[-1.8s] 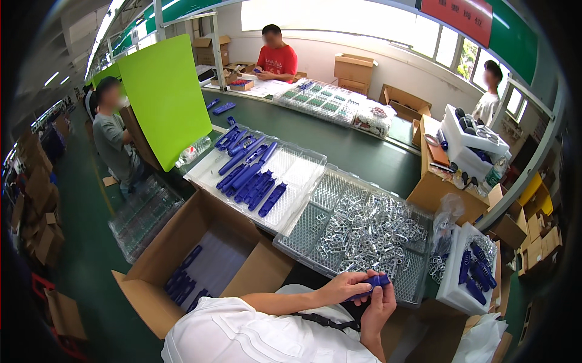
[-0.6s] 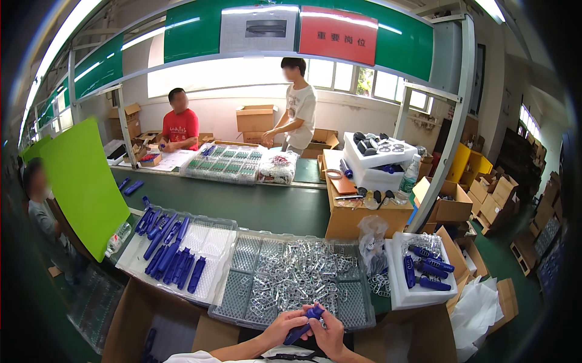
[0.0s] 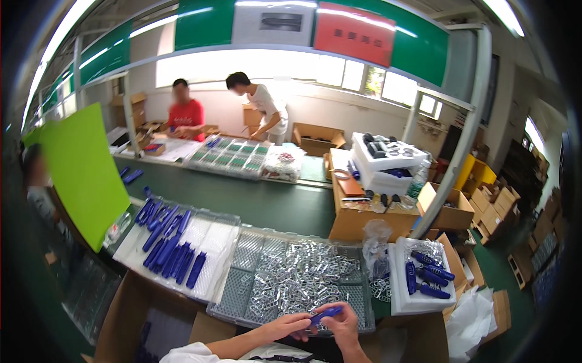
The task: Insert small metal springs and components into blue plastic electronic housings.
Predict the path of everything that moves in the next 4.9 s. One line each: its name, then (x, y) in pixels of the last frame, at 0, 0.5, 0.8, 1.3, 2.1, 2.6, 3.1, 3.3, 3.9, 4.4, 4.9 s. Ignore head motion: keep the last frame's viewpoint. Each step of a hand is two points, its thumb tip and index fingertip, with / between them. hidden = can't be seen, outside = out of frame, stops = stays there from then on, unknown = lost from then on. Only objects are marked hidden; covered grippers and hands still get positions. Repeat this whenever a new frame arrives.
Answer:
blue plastic housing with oval slot: (323, 316) (323, 315) (322, 317) (309, 317) (314, 320) (317, 321) (324, 323) (321, 323) (322, 321) (320, 324) (315, 321)
chrome oval insert: hidden hidden hidden (313, 311) (317, 315) (321, 316) (327, 318) (325, 318) (329, 317) (321, 323) (303, 316)
left hand: (309, 322)/(316, 321) (310, 324)/(313, 318) (309, 327)/(313, 320) (301, 318)/(310, 324) (307, 324)/(314, 328) (311, 323)/(319, 327) (316, 326)/(325, 330) (316, 326)/(328, 329) (308, 324)/(308, 314) (313, 324)/(317, 315) (303, 318)/(306, 313)
right hand: (319, 320)/(324, 309) (323, 307)/(323, 305) (321, 308)/(322, 308) (318, 321)/(317, 308) (316, 324)/(318, 311) (321, 324)/(323, 312) (328, 325)/(326, 314) (326, 324)/(326, 314) (329, 328)/(320, 309) (321, 337)/(312, 327) (305, 329)/(317, 313)

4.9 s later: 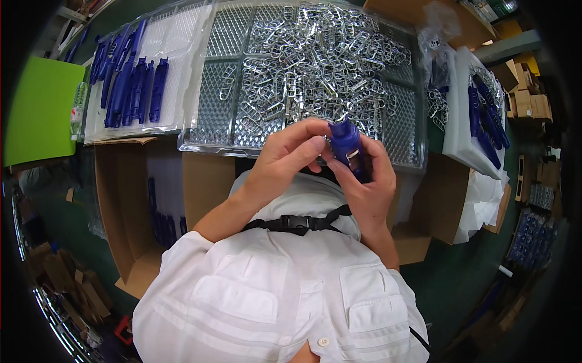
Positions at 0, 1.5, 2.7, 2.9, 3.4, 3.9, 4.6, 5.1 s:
blue plastic housing with oval slot: (350, 152) (323, 144) (329, 156) (333, 155) (343, 137) (269, 139) (296, 139) (310, 152)
chrome oval insert: (327, 142) (316, 151) hidden hidden (337, 140) (355, 131) (375, 121) (382, 130)
left hand: (328, 148)/(333, 134) (314, 135)/(326, 121) (316, 143)/(323, 104) (314, 138)/(328, 101) (327, 130)/(329, 117) (246, 127)/(277, 116) (279, 120)/(312, 117) (319, 156)/(325, 137)
right hand: (330, 163)/(352, 134) (303, 173)/(326, 151) (317, 185)/(327, 165) (322, 183)/(330, 168) (330, 163)/(336, 154) (334, 165)/(339, 150) (375, 128)/(376, 124) (383, 128)/(377, 113)

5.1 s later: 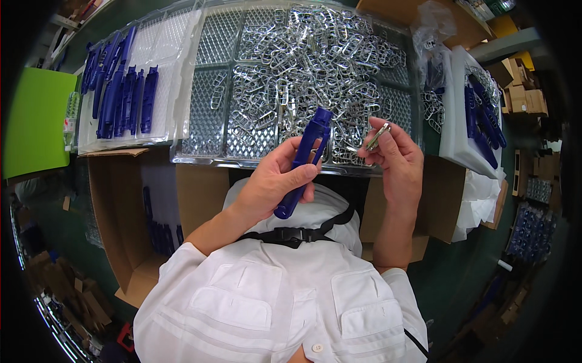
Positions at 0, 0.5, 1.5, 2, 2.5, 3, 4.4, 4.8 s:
blue plastic housing with oval slot: (304, 162) (323, 158) (331, 159) (332, 160) (334, 160) (331, 160) stops
chrome oval insert: (377, 136) (371, 152) (333, 160) (334, 161) (332, 163) (333, 158) (339, 160) (332, 162)
left hand: (313, 167)/(319, 146) (313, 179)/(328, 142) (318, 181)/(331, 148) (318, 182)/(333, 148) (326, 177)/(329, 155) (331, 171)/(331, 159) (328, 172)/(335, 159) (317, 180)/(339, 154)
right hand: (378, 135)/(372, 119) (374, 153)/(377, 146) (345, 150)/(347, 147) (346, 150)/(348, 150) (341, 153)/(348, 144) (342, 156)/(358, 139) (346, 159)/(353, 156) (343, 156)/(348, 153)

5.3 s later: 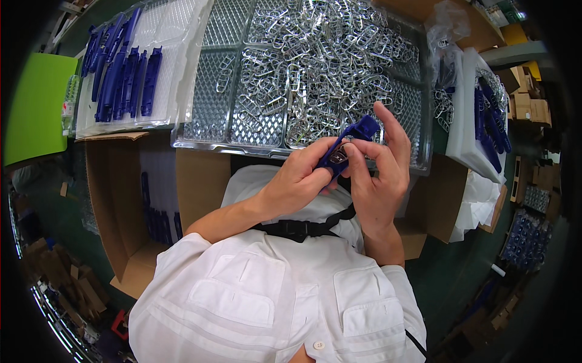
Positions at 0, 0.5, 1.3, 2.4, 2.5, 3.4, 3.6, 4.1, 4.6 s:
blue plastic housing with oval slot: (340, 152) (341, 150) (341, 150) (342, 153) (343, 153) (354, 203) (357, 206) (348, 190) (282, 17)
chrome oval insert: (340, 153) (340, 152) (340, 153) (346, 152) (347, 155) (360, 192) (366, 200) (365, 193) hidden
left hand: (327, 170)/(348, 143) (326, 170)/(347, 141) (332, 167)/(347, 146) (338, 160)/(339, 157) (338, 159)/(341, 156) (334, 219)/(350, 172) (336, 221)/(357, 177) (323, 201)/(344, 155) (266, 16)/(270, 4)
right hand: (351, 144)/(357, 143) (353, 141)/(362, 141) (352, 145)/(358, 147) (345, 151)/(360, 141) (345, 148)/(360, 141) (362, 191)/(375, 178) (378, 203)/(384, 183) (381, 185)/(384, 170) (395, 156)/(396, 144)

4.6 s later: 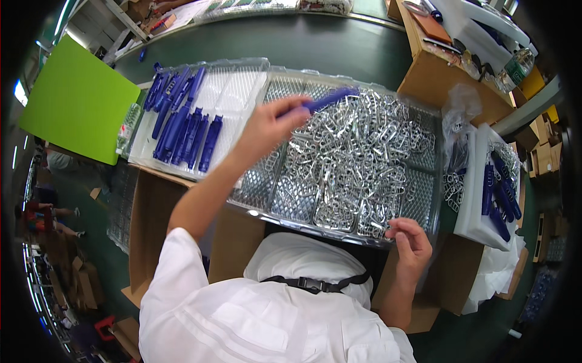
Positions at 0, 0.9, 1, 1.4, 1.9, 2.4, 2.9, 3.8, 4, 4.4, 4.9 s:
blue plastic housing with oval slot: (320, 103) (259, 32) (259, 32) (259, 32) hidden hidden hidden hidden hidden hidden hidden
blue plastic housing with oval slot: hidden hidden hidden hidden (191, 260) (177, 234) (305, 226) (341, 237) (343, 235) (349, 231) (346, 230)
left hand: (305, 115)/(308, 101) (167, 244)/(166, 241) (187, 259)/(186, 255) (210, 271)/(201, 264) (192, 260)/(189, 260) (165, 227)/(179, 218) (287, 207)/(318, 209) (328, 249)/(350, 232) (334, 249)/(350, 235) (344, 238)/(349, 240) (343, 238)/(346, 240)
right hand: (398, 234)/(399, 224) (398, 177)/(394, 168) (399, 175)/(398, 168) (406, 173)/(407, 169) (394, 189)/(392, 180) (392, 193)/(392, 188) (397, 196)/(397, 185) (360, 228)/(362, 225) (357, 228)/(363, 228) (358, 226)/(366, 211) (356, 225)/(374, 204)

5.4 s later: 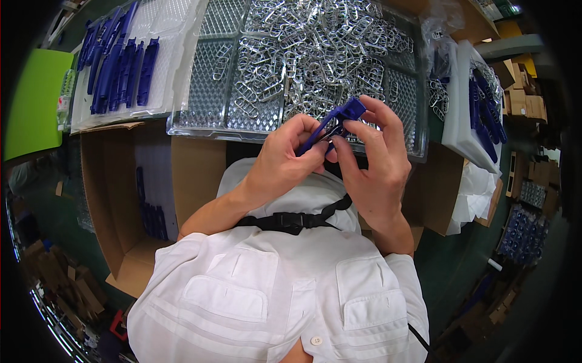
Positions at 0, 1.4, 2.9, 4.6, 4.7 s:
blue plastic housing with oval slot: (328, 128) (331, 133) (338, 138) (333, 131) (333, 131)
left hand: (326, 141)/(325, 135) (324, 153)/(335, 124) (329, 149)/(335, 135) (316, 155)/(336, 128) (316, 155)/(336, 127)
right hand: (342, 137)/(351, 124) (347, 127)/(352, 126) (346, 131)/(359, 116) (354, 130)/(361, 125) (352, 130)/(358, 125)

